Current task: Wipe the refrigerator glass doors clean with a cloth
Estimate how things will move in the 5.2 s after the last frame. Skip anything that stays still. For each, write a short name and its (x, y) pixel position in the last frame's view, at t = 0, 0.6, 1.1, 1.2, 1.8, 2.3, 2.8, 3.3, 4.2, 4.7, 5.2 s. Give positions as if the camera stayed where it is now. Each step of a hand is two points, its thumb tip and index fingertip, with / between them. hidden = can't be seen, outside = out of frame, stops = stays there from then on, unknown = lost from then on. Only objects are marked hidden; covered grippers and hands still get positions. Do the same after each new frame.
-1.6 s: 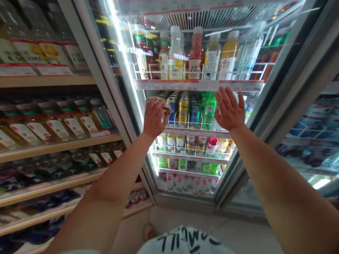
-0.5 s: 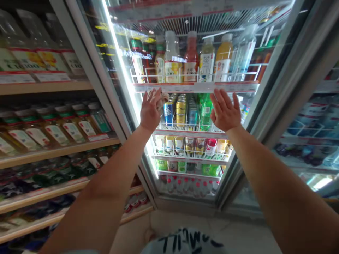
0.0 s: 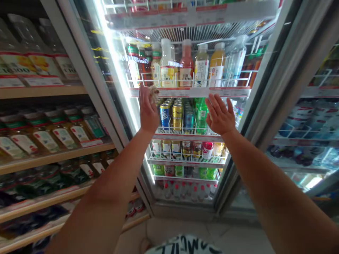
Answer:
small patterned beige cloth: (152, 95) (165, 111) (181, 120) (181, 119) (152, 82) (149, 82) (150, 84) (167, 79) (141, 77) (123, 91) (119, 87)
left hand: (155, 107)/(154, 92) (164, 116)/(171, 107) (176, 120)/(188, 116) (177, 121)/(189, 118) (153, 96)/(162, 86) (149, 92)/(152, 79) (149, 92)/(153, 78) (165, 90)/(174, 82) (142, 91)/(145, 81) (125, 99)/(124, 88) (127, 95)/(128, 83)
right hand: (208, 113)/(204, 99) (208, 113)/(203, 99) (208, 113)/(203, 99) (208, 113)/(203, 99) (208, 114)/(204, 99) (202, 90)/(202, 70) (199, 85)/(204, 63) (201, 87)/(202, 62) (203, 87)/(203, 65) (203, 87)/(204, 65) (204, 88)/(200, 64)

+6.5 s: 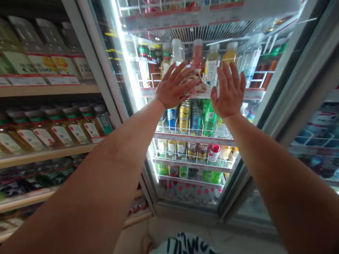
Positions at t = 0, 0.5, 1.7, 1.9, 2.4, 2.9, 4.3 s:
small patterned beige cloth: (193, 83) (186, 82) (208, 81) (201, 89) (203, 71) (203, 70) (205, 84)
left hand: (191, 94)/(198, 81) (192, 95)/(193, 74) (176, 80)/(177, 56) (177, 79)/(177, 56) (175, 80)/(175, 56) stops
right hand: (213, 89)/(216, 68) (188, 93)/(177, 74) (205, 96)/(197, 87) (200, 98)/(192, 93) (201, 86)/(191, 75) (204, 84)/(190, 73) (211, 91)/(198, 83)

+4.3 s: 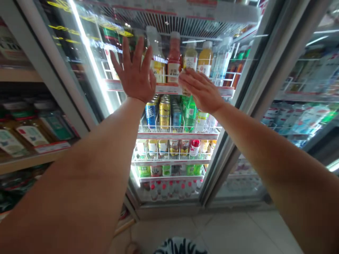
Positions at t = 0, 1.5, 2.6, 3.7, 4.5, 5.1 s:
small patterned beige cloth: (185, 80) (188, 89) (209, 74) (192, 70) (179, 89) (192, 75)
left hand: (152, 75)/(152, 45) (153, 75)/(151, 45) (149, 74)/(151, 43) (127, 89)/(114, 61) (121, 91)/(116, 63) (120, 92)/(116, 63)
right hand: (191, 87)/(177, 78) (193, 94)/(181, 85) (206, 85)/(199, 70) (190, 85)/(184, 65) (185, 98)/(175, 83) (194, 87)/(189, 68)

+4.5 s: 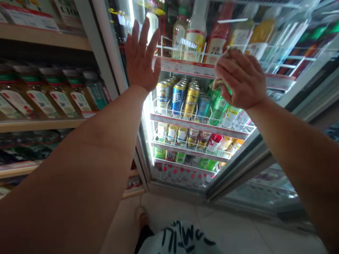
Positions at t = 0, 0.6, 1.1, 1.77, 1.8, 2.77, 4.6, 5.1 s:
small patterned beige cloth: (225, 68) (249, 50) (250, 51) (221, 71) (221, 69) (218, 74) hidden hidden
right hand: (228, 82)/(223, 59) (244, 68)/(248, 38) (243, 65)/(252, 33) (220, 84)/(215, 60) (219, 84)/(214, 61) (216, 88)/(209, 68) unknown

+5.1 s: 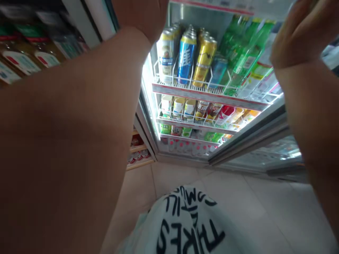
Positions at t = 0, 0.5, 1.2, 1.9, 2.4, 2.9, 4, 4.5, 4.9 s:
small patterned beige cloth: hidden outside outside outside (312, 5) outside outside outside outside

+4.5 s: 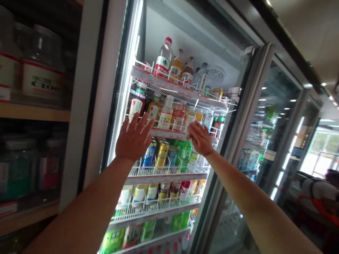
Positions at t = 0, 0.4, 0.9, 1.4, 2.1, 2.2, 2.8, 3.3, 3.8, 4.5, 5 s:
small patterned beige cloth: (192, 132) (173, 131) (179, 123) (194, 121) (178, 134) (192, 123) (194, 124) (194, 124) (204, 124) (200, 125) (197, 123)
left hand: (152, 133)/(156, 120) (152, 133)/(155, 120) (151, 134)/(156, 120) (151, 134)/(155, 119) (151, 134)/(156, 119) (150, 134)/(156, 119) (156, 126)/(160, 114) (168, 120)/(177, 106) stops
right hand: (195, 135)/(190, 127) (177, 134)/(171, 122) (182, 131)/(176, 119) (192, 128)/(189, 116) (181, 138)/(175, 128) (193, 128)/(190, 117) (195, 129)/(194, 117) (196, 129)/(194, 117) (202, 129)/(206, 118) (198, 129)/(202, 118) (198, 129)/(197, 118)

